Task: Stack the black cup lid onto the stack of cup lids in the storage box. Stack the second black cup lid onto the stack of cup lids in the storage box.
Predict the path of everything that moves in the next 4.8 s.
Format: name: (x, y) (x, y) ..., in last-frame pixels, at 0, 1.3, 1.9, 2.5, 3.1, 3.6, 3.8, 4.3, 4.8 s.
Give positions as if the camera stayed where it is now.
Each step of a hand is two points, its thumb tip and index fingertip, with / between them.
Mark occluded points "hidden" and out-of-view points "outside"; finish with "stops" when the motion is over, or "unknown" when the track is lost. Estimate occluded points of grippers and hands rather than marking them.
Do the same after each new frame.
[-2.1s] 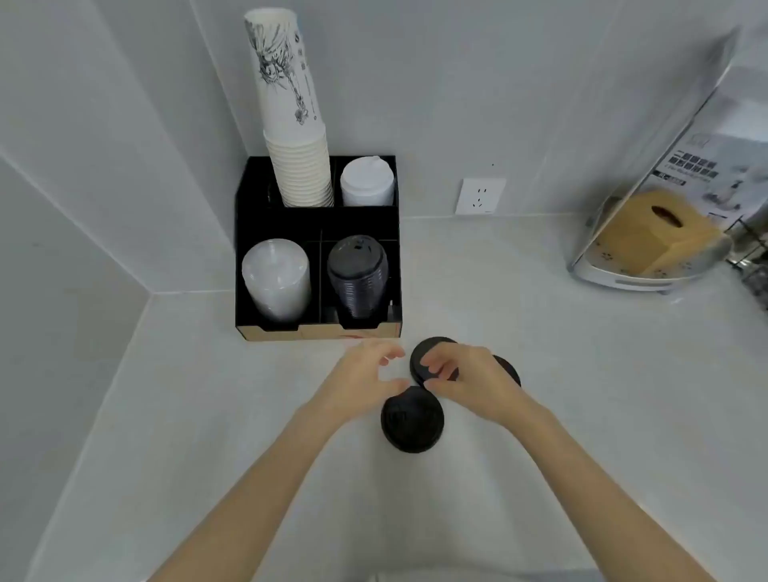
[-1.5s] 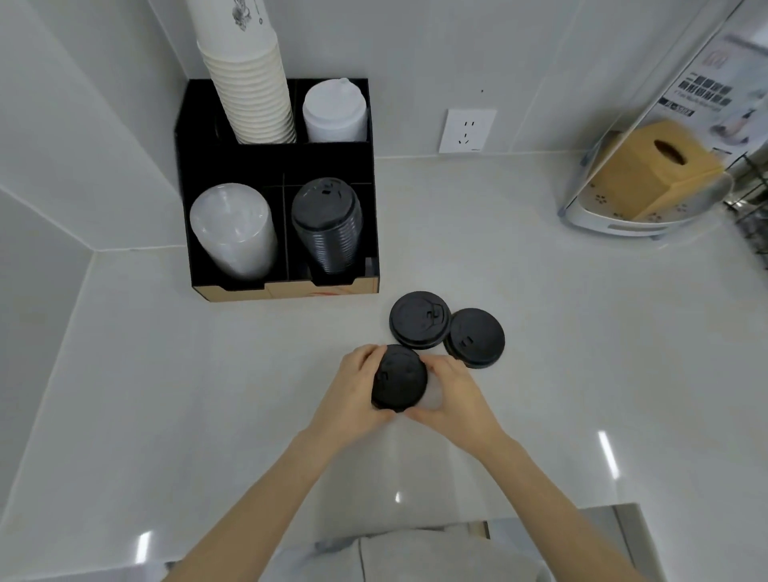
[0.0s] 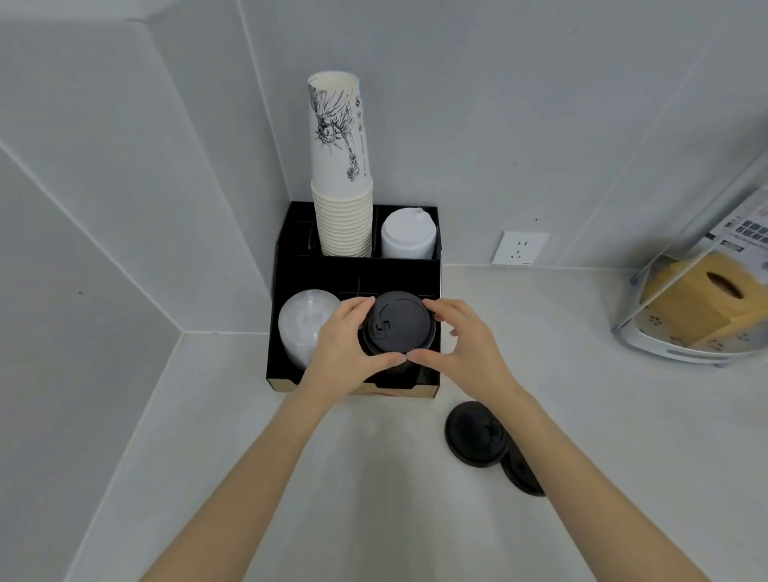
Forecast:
black cup lid: (475, 433) (475, 433) (475, 433) (475, 433) (480, 429) (477, 409) (467, 397) (425, 357) (398, 305)
left hand: (405, 356)/(376, 296) (403, 336)/(377, 287) (403, 342)/(376, 289) (456, 407)/(443, 365) (478, 465)/(469, 408) (480, 444)/(462, 389) (468, 431)/(446, 375) (427, 391)/(400, 331) (399, 336)/(373, 287)
right hand: (407, 353)/(420, 299) (409, 335)/(420, 296) (412, 335)/(423, 295) (486, 398)/(491, 364) (488, 463)/(490, 400) (485, 443)/(484, 383) (472, 432)/(477, 373) (429, 390)/(437, 328) (401, 332)/(412, 278)

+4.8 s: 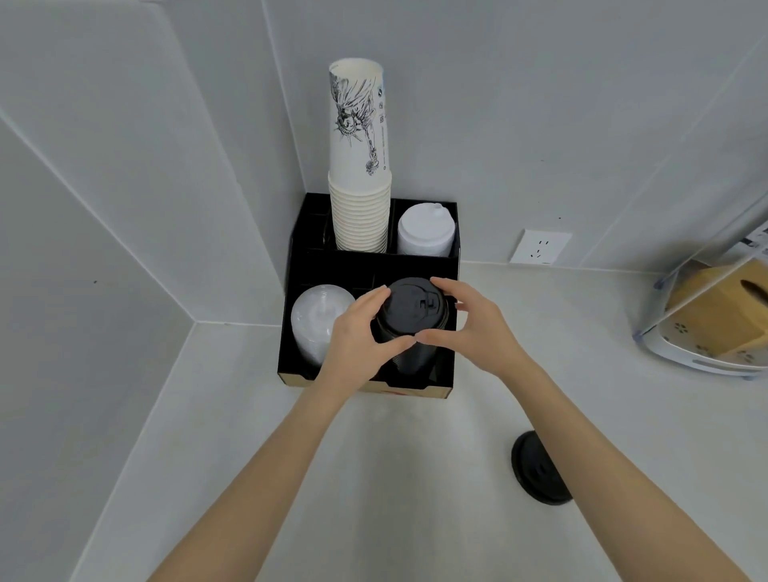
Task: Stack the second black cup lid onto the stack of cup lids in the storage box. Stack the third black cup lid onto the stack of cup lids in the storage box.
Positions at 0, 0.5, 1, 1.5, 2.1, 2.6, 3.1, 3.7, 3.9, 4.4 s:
black cup lid: (541, 468) (541, 468) (541, 468) (541, 468) (541, 468) (547, 465) (532, 449) (467, 363) (441, 330) (413, 300)
left hand: (414, 337)/(388, 286) (413, 334)/(390, 291) (415, 337)/(394, 291) (418, 345)/(393, 291) (528, 451)/(512, 397) (538, 496)/(515, 432) (530, 482)/(517, 429) (465, 400)/(439, 338) (438, 364)/(407, 305) (413, 328)/(384, 281)
right hand: (416, 334)/(429, 278) (417, 335)/(429, 282) (420, 338)/(430, 286) (436, 342)/(448, 287) (553, 456)/(563, 408) (554, 508)/(564, 438) (541, 489)/(543, 429) (472, 402)/(485, 337) (444, 365)/(458, 306) (412, 325)/(430, 273)

